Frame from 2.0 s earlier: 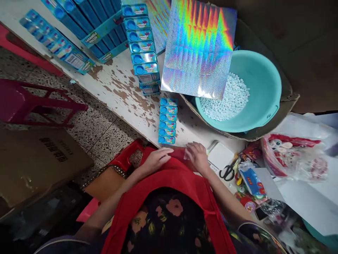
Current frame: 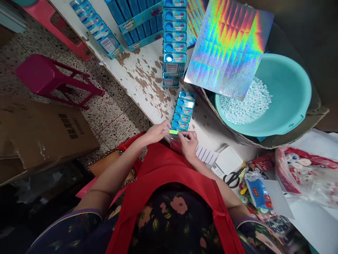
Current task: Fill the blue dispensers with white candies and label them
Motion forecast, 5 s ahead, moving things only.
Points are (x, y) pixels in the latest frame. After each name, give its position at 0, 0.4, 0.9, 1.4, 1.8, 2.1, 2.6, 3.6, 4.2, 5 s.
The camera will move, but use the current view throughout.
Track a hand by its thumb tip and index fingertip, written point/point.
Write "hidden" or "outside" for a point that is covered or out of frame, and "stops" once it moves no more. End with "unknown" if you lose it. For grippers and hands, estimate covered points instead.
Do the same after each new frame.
partly used holographic label sheet: (198, 152) (198, 152) (191, 151) (192, 151) (193, 150) (194, 153) (195, 151) (191, 150) (193, 150) (189, 149)
small holographic label: hidden hidden hidden hidden hidden (191, 149) (176, 124) stops
left hand: (168, 131)/(170, 129) (167, 129)/(169, 125) (172, 144)/(176, 142) (182, 142)/(181, 144) (182, 141)/(181, 143) (187, 151)/(188, 148) (170, 122)/(172, 120) (174, 139)/(173, 141) (174, 136)/(174, 137) (174, 129)/(176, 130)
right hand: (180, 132)/(181, 134) (183, 131)/(188, 133) (191, 139)/(193, 137) (190, 149)/(187, 143) (189, 151)/(188, 152) (192, 150)/(194, 151) (182, 123)/(184, 126) (183, 147)/(182, 141) (181, 153)/(180, 151) (184, 128)/(185, 130)

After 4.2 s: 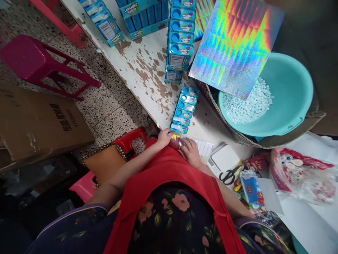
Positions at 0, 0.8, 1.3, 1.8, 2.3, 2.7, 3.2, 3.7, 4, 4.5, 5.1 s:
small holographic label: hidden (180, 126) (180, 111) stops
small holographic label: hidden hidden hidden hidden hidden (178, 142) (180, 110) (182, 103) (182, 105) stops
left hand: (174, 132)/(174, 133) (175, 125)/(177, 127) (173, 112)/(174, 110) (171, 135)/(171, 135) (171, 133)/(171, 136) (176, 145)/(176, 140) (176, 108)/(179, 105) (176, 102)/(176, 102) (176, 105)/(176, 107) (174, 140)/(174, 139) (177, 136)/(176, 139)
right hand: (180, 149)/(179, 147) (186, 125)/(187, 127) (186, 113)/(190, 113) (190, 133)/(190, 132) (177, 146)/(175, 142) (180, 146)/(179, 148) (186, 109)/(188, 111) (189, 103)/(194, 105) (186, 104)/(193, 104) (190, 136)/(190, 132) (181, 142)/(183, 134)

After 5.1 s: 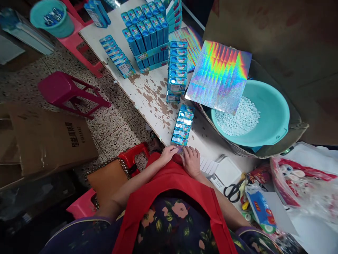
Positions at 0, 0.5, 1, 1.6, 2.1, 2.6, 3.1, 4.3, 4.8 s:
partly used holographic label sheet: (198, 162) (198, 160) (202, 166) (191, 157) (191, 157) (191, 157) (195, 160) (204, 164) (207, 165)
small holographic label: hidden hidden (185, 154) (183, 132) (182, 113) (184, 115) stops
left hand: (178, 149)/(177, 152) (179, 148)/(178, 151) (183, 164)/(185, 152) (180, 132)/(180, 134) (178, 112)/(180, 110) (169, 126)/(176, 122) (172, 146)/(173, 147) (186, 149)/(185, 153) (188, 150)/(186, 154)
right hand: (182, 155)/(183, 147) (183, 157)/(181, 157) (185, 158)/(185, 160) (188, 132)/(189, 134) (189, 115)/(190, 115) (189, 114)/(191, 117) (191, 148)/(189, 145) (188, 154)/(187, 147) (190, 154)/(189, 154)

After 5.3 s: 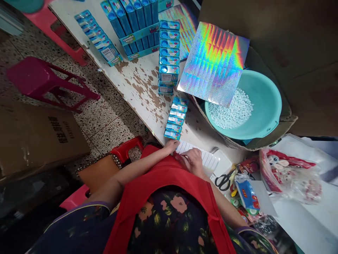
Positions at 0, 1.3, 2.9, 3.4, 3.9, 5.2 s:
single tray of blue dispensers: (176, 119) (176, 119) (148, 117) (94, 27) outside outside
stacked trays of blue dispensers: (169, 56) (169, 56) (169, 56) (169, 56) (169, 56) (172, 62)
tray of blue dispensers: (98, 38) (98, 38) (98, 38) (98, 38) (101, 48) (85, 13)
left hand: (179, 143)/(179, 148) (171, 98)/(173, 97) (135, 111)/(141, 108) outside (75, 44)/(97, 47) unknown
right hand: (182, 155)/(182, 155) (182, 102)/(185, 100) (145, 119)/(151, 109) unknown

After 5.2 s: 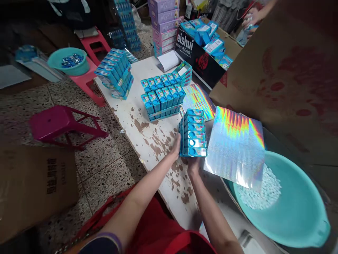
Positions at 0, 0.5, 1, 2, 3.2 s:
stacked trays of blue dispensers: (193, 133) (177, 166) (189, 177) stops
right hand: (200, 153)/(193, 145) (137, 194)/(139, 178) (206, 219)/(203, 203) outside outside

